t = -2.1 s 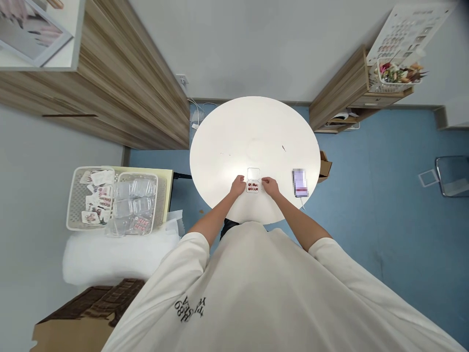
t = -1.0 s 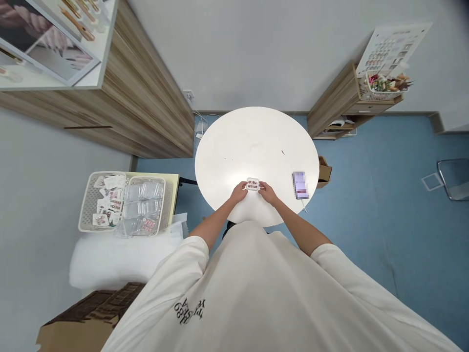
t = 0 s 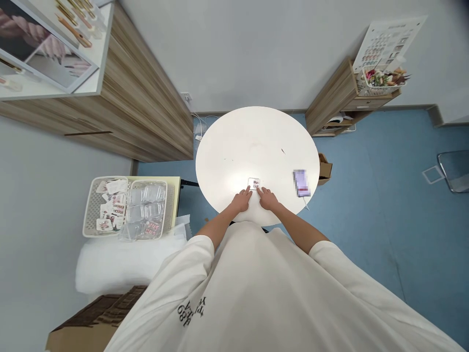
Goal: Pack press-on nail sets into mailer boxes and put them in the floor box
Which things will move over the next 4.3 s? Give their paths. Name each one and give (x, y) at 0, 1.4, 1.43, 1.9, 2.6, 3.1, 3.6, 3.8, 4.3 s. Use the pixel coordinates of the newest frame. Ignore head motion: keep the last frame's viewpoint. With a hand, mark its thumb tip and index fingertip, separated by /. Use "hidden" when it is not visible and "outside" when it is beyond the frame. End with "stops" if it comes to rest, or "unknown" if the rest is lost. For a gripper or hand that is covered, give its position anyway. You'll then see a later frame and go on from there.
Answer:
clear case of press-on nails: (254, 184) (221, 179) stops
white foam wrapping sheet: hidden hidden hidden hidden hidden (123, 269) (117, 273) (116, 275) (105, 289)
left hand: (248, 205)/(254, 193) (218, 205)/(223, 193) (218, 206)/(223, 194) (228, 226)/(228, 210) (194, 265)/(191, 249) (166, 278)/(166, 266) (162, 280)/(163, 265) (162, 280)/(163, 266) (157, 275)/(155, 261)
right hand: (261, 201)/(258, 188) (228, 199)/(225, 183) (228, 200)/(225, 184) (242, 224)/(238, 207) (230, 249)/(228, 239) (183, 263)/(181, 255) (172, 262)/(170, 255) (169, 265)/(168, 258) (165, 264)/(159, 262)

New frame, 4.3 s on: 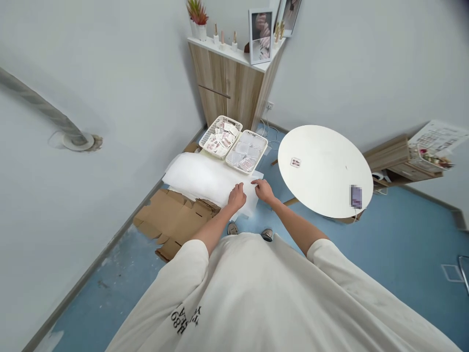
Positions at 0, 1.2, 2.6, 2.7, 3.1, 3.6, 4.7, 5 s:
clear case of press-on nails: (295, 163) (295, 163) (295, 163) (295, 163) (295, 163) (295, 163) (300, 162) (315, 171)
white foam wrapping sheet: (214, 180) (314, 180) (329, 172) (330, 171) (327, 166) (323, 170) stops
left hand: (242, 194)/(244, 185) (305, 181)/(304, 171) (318, 174)/(323, 173) (320, 174)/(325, 173) (317, 172)/(321, 167) (311, 185)/(314, 181) (297, 164)/(300, 162) (311, 174)/(314, 170)
right hand: (258, 187)/(251, 185) (338, 182)/(333, 176) (341, 187)/(337, 186) (339, 188)/(335, 186) (326, 191)/(323, 187) (325, 191)/(321, 186) (328, 195)/(323, 191) (327, 194)/(322, 190)

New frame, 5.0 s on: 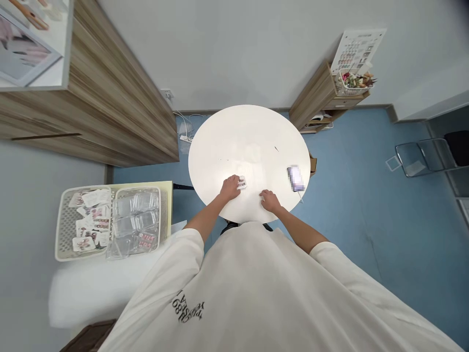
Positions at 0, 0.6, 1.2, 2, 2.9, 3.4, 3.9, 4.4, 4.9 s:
clear case of press-on nails: (240, 183) (252, 180) (252, 180) (257, 180) hidden hidden hidden hidden hidden
left hand: (238, 189)/(239, 181) (249, 187)/(252, 180) (241, 178)/(243, 174) (247, 186)/(251, 180) (252, 196)/(252, 189) (248, 183)/(249, 181) (246, 186)/(251, 173) (248, 192)/(250, 179) (251, 194)/(250, 189)
right hand: (264, 201)/(259, 196) (266, 198)/(260, 197) (263, 182)/(261, 183) (264, 176)/(261, 173) (259, 193)/(254, 190) (255, 181)/(252, 180) (254, 176)/(251, 176) (256, 190)/(251, 183) (258, 192)/(254, 189)

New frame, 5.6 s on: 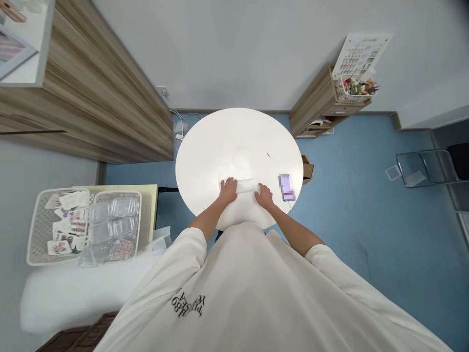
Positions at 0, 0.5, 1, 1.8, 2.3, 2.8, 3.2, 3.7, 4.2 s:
white foam wrapping sheet: (241, 179) (237, 181) (237, 182) (230, 181) (228, 180) (229, 178) (234, 175) stops
left hand: (235, 194)/(237, 181) (237, 198)/(241, 187) (237, 203)/(242, 191) (231, 201)/(238, 192) (223, 198)/(220, 190) (227, 191)/(224, 191) (236, 190)/(232, 187) (236, 192)/(236, 184) (233, 195)/(237, 185)
right hand: (257, 192)/(259, 184) (248, 188)/(254, 184) (247, 184)/(254, 183) (241, 192)/(239, 190) (241, 193)/(237, 185) stops

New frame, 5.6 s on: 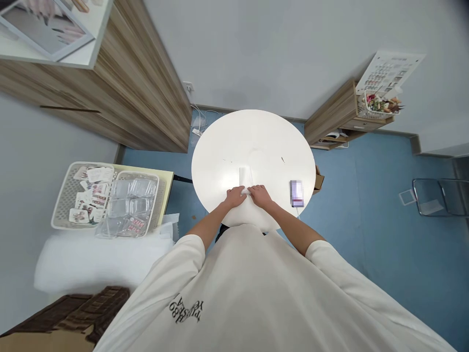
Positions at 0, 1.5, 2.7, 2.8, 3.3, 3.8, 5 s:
white foam wrapping sheet: (245, 183) (244, 193) (244, 183) (243, 183) (228, 181) (216, 175) (207, 176)
left hand: (245, 195)/(245, 189) (239, 206)/(241, 193) (241, 186)/(237, 183) (241, 186)/(237, 184) (222, 189)/(220, 181) (209, 194)/(216, 182) (211, 206)/(212, 193)
right hand: (252, 194)/(247, 192) (251, 205)/(248, 191) (248, 184)/(251, 184) (248, 184)/(250, 185) (233, 184)/(235, 185) (219, 179)/(221, 180) (236, 205)/(233, 202)

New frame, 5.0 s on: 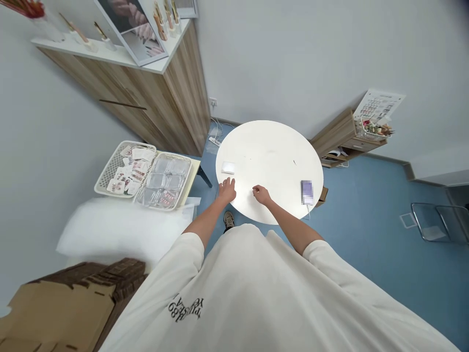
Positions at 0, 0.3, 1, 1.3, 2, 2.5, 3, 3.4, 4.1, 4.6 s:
flat brown cardboard mailer blank: (55, 317) (55, 317) (55, 317) (55, 317) (60, 318) (53, 323) (14, 351) (9, 339) (191, 214) (265, 188)
left hand: (233, 191)/(235, 180) (242, 213)/(241, 201) (184, 274)/(182, 261) (122, 321)/(118, 308) outside/(86, 343) outside/(89, 349) outside outside (183, 257)/(177, 237) (257, 213)/(259, 197)
right hand: (255, 192)/(253, 190) (259, 209)/(256, 207) (201, 248)/(196, 246) (143, 290)/(137, 289) (100, 323)/(106, 308) (103, 319)/(101, 314) (64, 337)/(46, 338) (40, 339)/(4, 341) (213, 222)/(201, 207) (283, 198)/(278, 185)

